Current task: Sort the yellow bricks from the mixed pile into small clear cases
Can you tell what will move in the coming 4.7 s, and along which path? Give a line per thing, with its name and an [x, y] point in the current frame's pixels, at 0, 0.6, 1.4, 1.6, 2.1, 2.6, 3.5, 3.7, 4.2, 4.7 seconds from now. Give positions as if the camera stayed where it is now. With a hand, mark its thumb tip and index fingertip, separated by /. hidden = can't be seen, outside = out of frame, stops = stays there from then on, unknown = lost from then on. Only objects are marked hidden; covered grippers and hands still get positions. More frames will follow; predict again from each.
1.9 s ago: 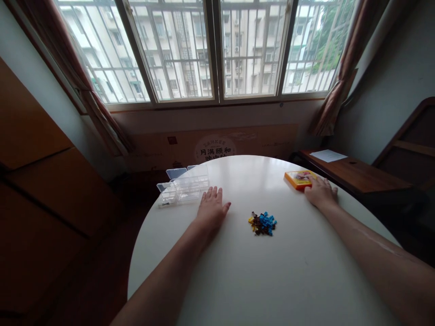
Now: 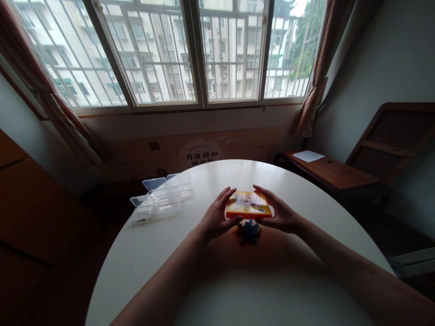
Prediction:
orange plastic case with yellow label: [248, 205] [250, 202] [241, 200] [244, 200] [247, 198] [259, 193] [264, 193] [264, 193] [267, 189] [267, 189]
bunch of green bricks: hidden hidden [235, 203] [238, 199] [241, 198] [253, 192] [258, 193] [259, 193] [264, 191] [262, 210]
left hand: [242, 219]/[236, 190] [245, 218]/[239, 194] [217, 184]/[226, 193] [221, 187]/[229, 193] [231, 191]/[234, 196] [236, 197]/[236, 196] [254, 219]/[246, 192] [253, 220]/[243, 190] [257, 226]/[246, 200] [264, 237]/[250, 205]
right hand: [259, 221]/[256, 187] [266, 219]/[264, 177] [265, 225]/[258, 179] [265, 222]/[258, 178] [268, 190]/[258, 181] [271, 189]/[267, 176] [276, 194]/[273, 179] [276, 195]/[269, 177] [279, 195]/[272, 177] [280, 196]/[271, 176]

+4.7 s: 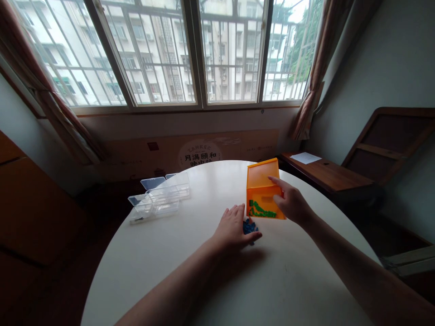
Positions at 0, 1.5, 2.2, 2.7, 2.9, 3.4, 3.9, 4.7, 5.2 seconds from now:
orange plastic case with yellow label: [264, 189] [240, 193] [237, 198] [254, 184] [270, 175] [248, 202] [240, 199] [241, 218] [244, 231]
bunch of green bricks: [260, 210] [249, 223] stops
left hand: [261, 236]/[247, 205] [261, 234]/[248, 206] [260, 232]/[249, 212] [259, 232]/[250, 209] [247, 213]/[243, 201] [234, 195]/[235, 190] [227, 193]/[226, 189] [223, 196]/[232, 191] [243, 260]/[246, 200]
right hand: [277, 195]/[269, 176] [264, 211]/[242, 195] [267, 208]/[245, 203] [275, 197]/[263, 181] [279, 188]/[284, 164] [260, 204]/[257, 181] [258, 200]/[253, 186] [255, 202]/[252, 199] [254, 216]/[245, 204]

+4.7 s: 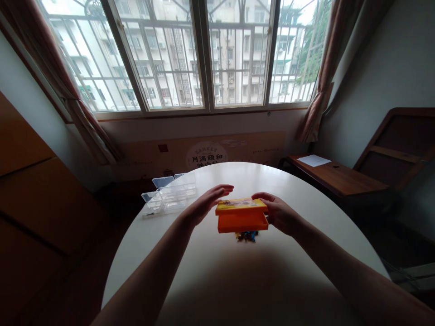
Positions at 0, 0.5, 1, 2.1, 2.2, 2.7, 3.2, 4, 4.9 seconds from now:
orange plastic case with yellow label: [242, 215] [243, 226] [214, 224] [155, 229] [154, 228] [151, 227] stops
pile of mixed small bricks: [247, 235] [247, 235] [247, 235] [247, 235] [247, 235] [247, 235] [247, 235] [254, 222] [246, 223]
left hand: [225, 194]/[234, 190] [242, 252]/[248, 198] [202, 245]/[217, 205] [147, 243]/[150, 224] [145, 243]/[149, 224] [142, 242]/[142, 223] [238, 266]/[237, 222] [255, 226]/[256, 225] [240, 199]/[241, 201]
right hand: [256, 201]/[253, 198] [254, 214]/[247, 202] [263, 198]/[260, 185] [266, 202]/[261, 198] [265, 203]/[260, 200] [264, 204]/[258, 201] [266, 200]/[262, 191] [266, 200]/[260, 198] [255, 206]/[251, 195]

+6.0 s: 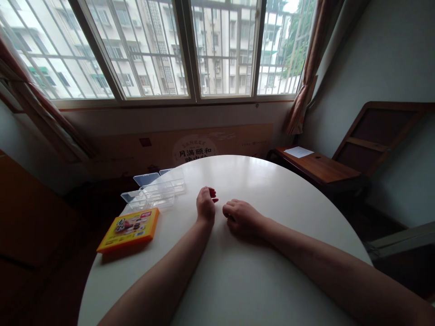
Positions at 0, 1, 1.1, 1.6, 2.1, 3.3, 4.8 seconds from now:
pile of mixed small bricks: [232, 221] [240, 216] [242, 214] [245, 217] [243, 215] [231, 221] [224, 227]
left hand: [206, 187]/[213, 192] [231, 197]/[232, 199] [245, 210]/[243, 202] [251, 221]/[253, 218] [243, 220]/[246, 219] [210, 187]/[214, 192] [135, 166]/[146, 169]
right hand: [232, 220]/[228, 220] [246, 188]/[241, 186] [254, 183]/[249, 183] [256, 182]/[253, 184] [255, 183]/[252, 186] [225, 234]/[219, 221] [220, 239]/[211, 225]

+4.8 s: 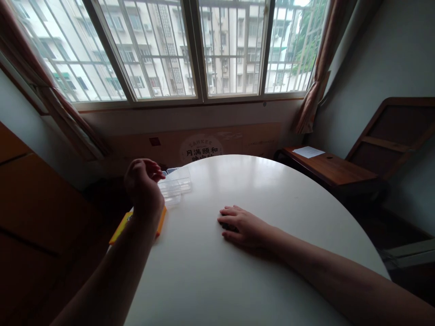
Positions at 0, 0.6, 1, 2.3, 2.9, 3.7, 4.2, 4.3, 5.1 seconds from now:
pile of mixed small bricks: [228, 226] [213, 223] [182, 219] [182, 215] stops
left hand: [144, 165]/[154, 167] [121, 194]/[130, 195] [124, 193]/[133, 196] [135, 194]/[144, 197] [230, 233]/[233, 216] [232, 211]/[231, 211] [230, 211]/[231, 211] [227, 210]/[232, 209] [222, 212]/[227, 214]
right hand: [225, 237]/[216, 224] [208, 230]/[203, 225] [175, 223]/[176, 221] [189, 190]/[183, 193] [258, 188]/[256, 187] [253, 191]/[258, 209] [254, 198]/[261, 211] [256, 197]/[257, 207] [272, 202]/[268, 198]

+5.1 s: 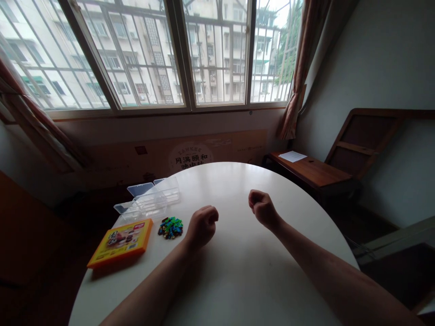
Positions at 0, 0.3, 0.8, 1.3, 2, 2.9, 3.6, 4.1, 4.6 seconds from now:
left hand: [210, 223]/[216, 225] [219, 213]/[217, 229] [219, 215]/[210, 230] [220, 214]/[210, 228] [218, 210]/[218, 210] [223, 215]/[226, 215] [225, 226]/[223, 232] [184, 220]/[181, 212] [182, 218]/[179, 213]
right hand: [258, 210]/[255, 206] [249, 208]/[246, 208] [252, 193]/[246, 192] [257, 207]/[257, 186] [239, 206]/[243, 187] [247, 202]/[244, 196] [247, 204]/[242, 203] stops

